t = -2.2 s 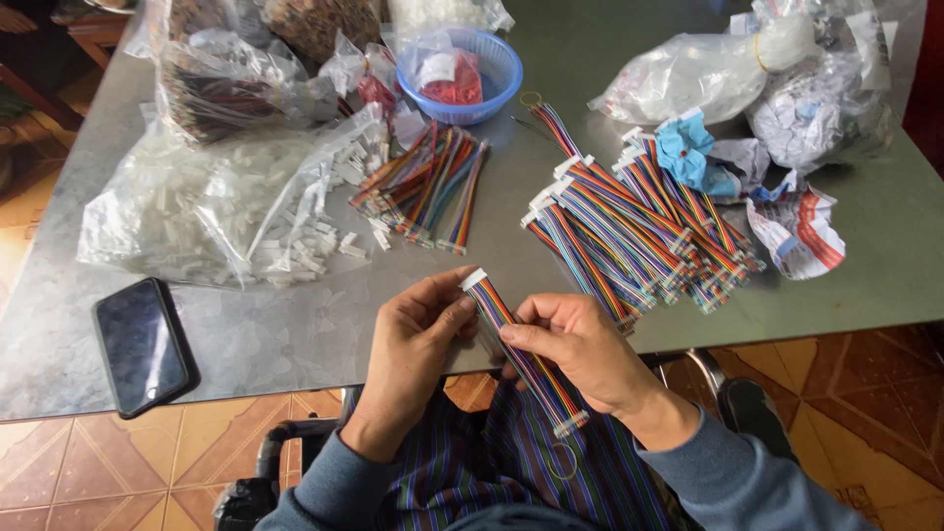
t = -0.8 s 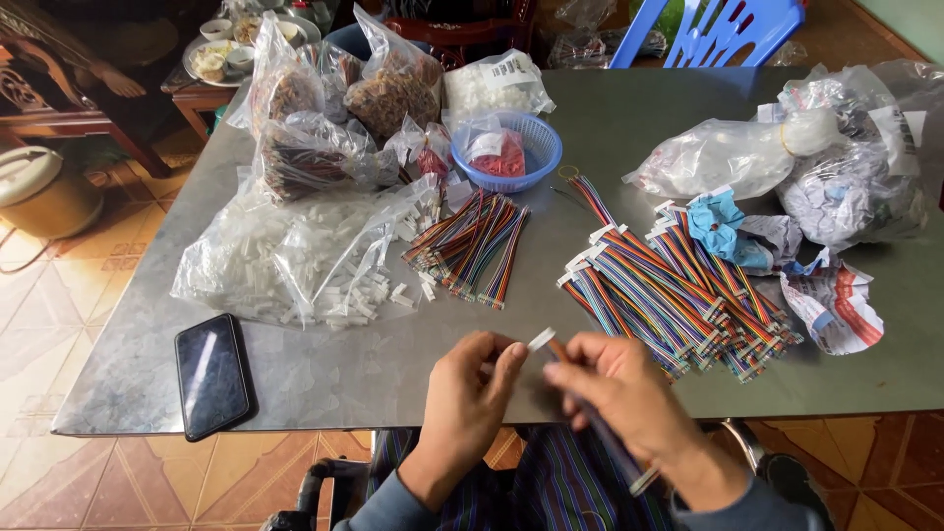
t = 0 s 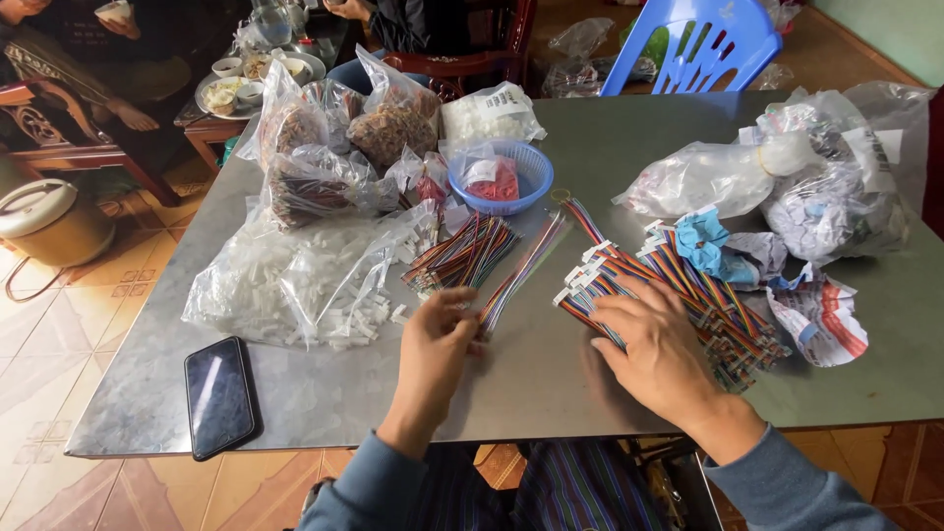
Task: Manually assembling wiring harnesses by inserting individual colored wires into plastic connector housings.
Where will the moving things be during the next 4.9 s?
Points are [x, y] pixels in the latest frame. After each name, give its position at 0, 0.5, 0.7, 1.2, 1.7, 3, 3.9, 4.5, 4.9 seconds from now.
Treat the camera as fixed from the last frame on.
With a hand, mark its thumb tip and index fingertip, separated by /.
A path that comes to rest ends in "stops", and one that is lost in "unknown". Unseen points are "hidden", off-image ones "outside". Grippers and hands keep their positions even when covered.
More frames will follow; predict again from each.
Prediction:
rainbow ribbon wire bundle: [519, 274] [542, 346] [521, 332] [502, 321] [517, 321] [550, 415] [552, 455] [536, 421] [568, 418]
left hand: [468, 320]/[479, 295] [536, 418]/[507, 391] [509, 399]/[509, 402] [498, 384]/[504, 399] [502, 386]/[508, 403] [523, 425]/[518, 417] [514, 384]/[506, 394] [501, 370]/[489, 396] [424, 324]/[426, 312]
right hand: [596, 342]/[592, 314] [519, 357]/[530, 378] [535, 333]/[523, 364] [497, 383]/[500, 389] [500, 383]/[498, 373] [524, 379]/[539, 393] [506, 417]/[522, 432] [505, 386]/[501, 398] [525, 377]/[526, 387]

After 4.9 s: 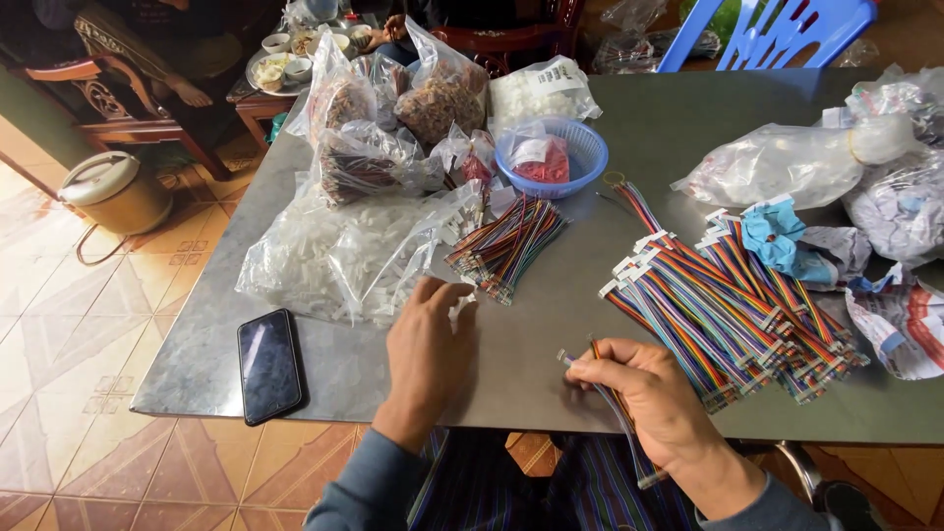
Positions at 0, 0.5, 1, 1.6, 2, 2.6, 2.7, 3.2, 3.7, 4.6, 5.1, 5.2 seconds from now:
rainbow ribbon wire bundle: [619, 413] [621, 411] [614, 396] [587, 376] [585, 376] [614, 409] [624, 418] [610, 399] [605, 390] stops
left hand: [471, 306]/[473, 294] [476, 300]/[466, 303] [543, 362]/[550, 356] [536, 349]/[547, 336] [538, 353]/[548, 337] [541, 368]/[555, 346] [542, 368]/[554, 347] [543, 365]/[553, 347] [542, 366]/[556, 348] [542, 362]/[555, 347] [545, 354]/[550, 375] [547, 357]/[547, 378]
right hand: [575, 368]/[575, 378] [573, 370]/[578, 381] [577, 367]/[584, 390] [554, 369]/[550, 385] [557, 369]/[556, 385] [564, 373]/[603, 390] [561, 373]/[579, 390] [558, 369]/[565, 394] [557, 371]/[560, 391] [556, 374]/[556, 383] [555, 374]/[556, 395] [555, 377]/[556, 394]

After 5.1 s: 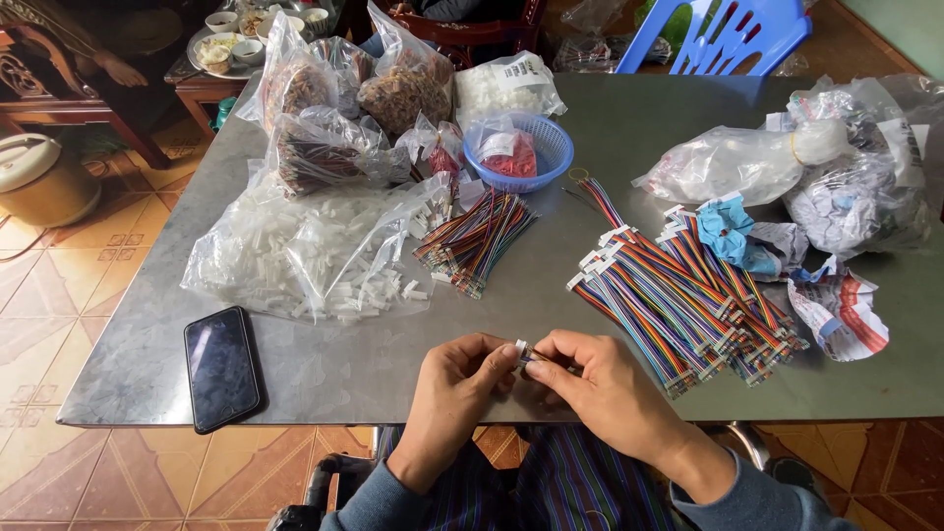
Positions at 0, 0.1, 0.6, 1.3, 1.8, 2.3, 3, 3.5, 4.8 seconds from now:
rainbow ribbon wire bundle: [568, 383] [568, 384] [574, 384] [577, 355] [542, 327] [564, 354] [578, 441] [579, 434] [581, 397]
white plastic connector housing: [521, 350] [520, 352] [530, 347] [579, 273] [536, 246] [560, 272] hidden hidden [520, 356]
left hand: [515, 347]/[520, 367] [517, 349]/[517, 370] [526, 350]/[528, 368] [604, 428]/[572, 412] [554, 398]/[537, 414] [580, 429]/[565, 438] [541, 365]/[530, 369] [535, 359]/[516, 373] [521, 359]/[531, 346]
right hand: [526, 366]/[526, 387] [525, 369]/[526, 386] [531, 366]/[533, 384] [576, 297]/[570, 305] [538, 381]/[542, 386] [566, 318]/[571, 321] [534, 388]/[555, 396] [527, 383]/[546, 397] [549, 346]/[544, 355]

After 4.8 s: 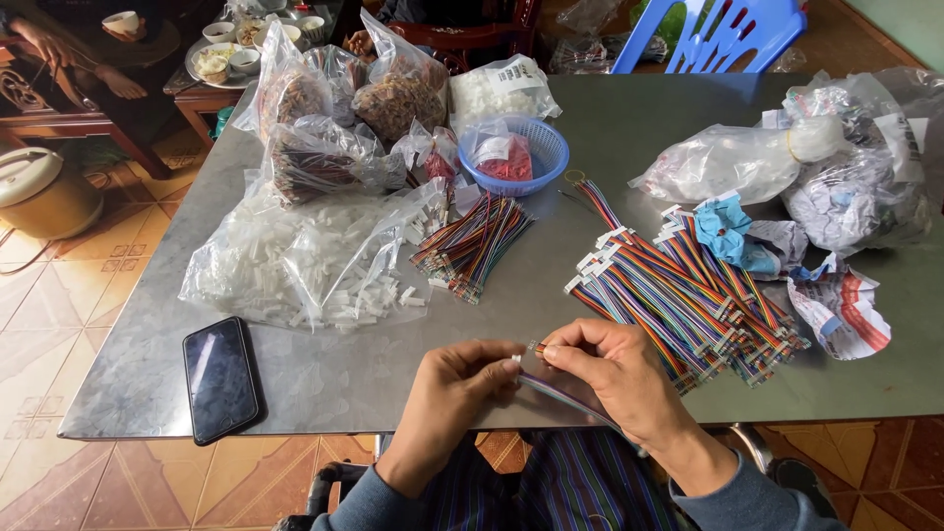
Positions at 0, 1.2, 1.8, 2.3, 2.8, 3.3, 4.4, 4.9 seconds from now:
rainbow ribbon wire bundle: [578, 401] [571, 400] [560, 386] [562, 381] [562, 380] [560, 387] stops
left hand: [518, 364]/[527, 351] [518, 362]/[523, 347] [518, 360]/[520, 344] [518, 360]/[520, 345] [518, 359]/[520, 344] [515, 355]/[518, 342] [517, 358]/[521, 345] [512, 346]/[523, 364]
right hand: [545, 350]/[541, 360] [539, 356]/[542, 373] [535, 356]/[537, 369] [539, 350]/[536, 366] [534, 352]/[532, 364] [527, 362]/[539, 376] [526, 366]/[533, 377] [526, 359]/[525, 377]

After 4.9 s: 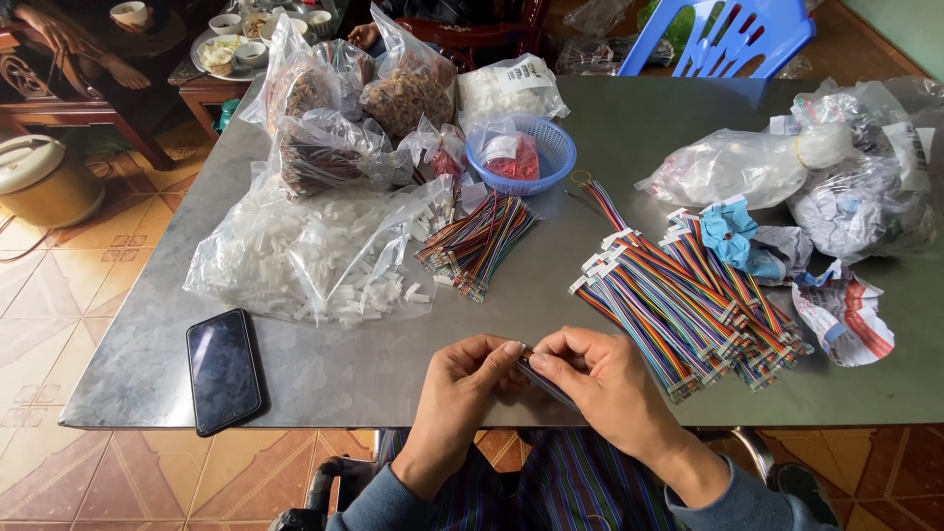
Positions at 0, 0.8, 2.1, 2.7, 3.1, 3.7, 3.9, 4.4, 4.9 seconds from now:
rainbow ribbon wire bundle: [563, 392] [564, 390] [571, 391] [594, 406] [631, 321] [631, 321] hidden hidden hidden
white plastic connector housing: [521, 350] [518, 348] [529, 347] [531, 337] [585, 282] [585, 282] hidden hidden hidden
rainbow ribbon wire bundle: hidden hidden hidden hidden hidden [469, 212] [458, 245] [539, 287] [524, 314]
left hand: [518, 344]/[528, 363] [517, 347]/[511, 366] [518, 372]/[533, 346] [521, 347]/[524, 361] [479, 282]/[475, 275] [469, 253]/[468, 233] [470, 304]/[464, 274] [524, 353]/[510, 309] [528, 389]/[502, 335]
right hand: [532, 358]/[530, 375] [531, 373]/[538, 381] [540, 362]/[551, 382] [552, 369]/[559, 388] [597, 355]/[597, 331] [593, 371]/[594, 353] [591, 370]/[594, 355] [571, 368]/[560, 351] [527, 382]/[529, 394]

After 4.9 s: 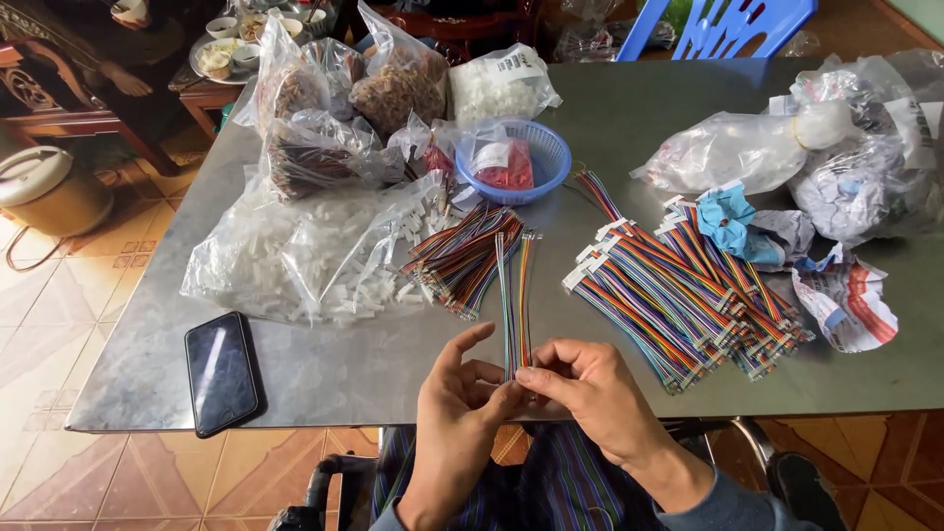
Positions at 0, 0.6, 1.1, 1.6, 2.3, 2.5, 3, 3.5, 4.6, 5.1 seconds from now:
rainbow ribbon wire bundle: [515, 307] [547, 332] [569, 377] [572, 430] [562, 402] [588, 409] [593, 406] [593, 406] [567, 373] [572, 377]
left hand: [520, 382]/[494, 328] [528, 401]/[503, 320] [559, 451]/[531, 365] [533, 384]/[526, 359] [512, 359]/[514, 372] [488, 342]/[488, 345] [414, 300]/[410, 309] [435, 300]/[439, 297] [512, 347]/[518, 331] [512, 359]/[522, 337]
right hand: [519, 375]/[521, 387] [519, 385]/[525, 387] [545, 342]/[549, 345] [532, 370]/[550, 382] [521, 373]/[539, 394] [539, 367]/[549, 378] [537, 366]/[544, 381] [535, 364]/[546, 382] [529, 359]/[533, 378] [536, 364]/[563, 383]

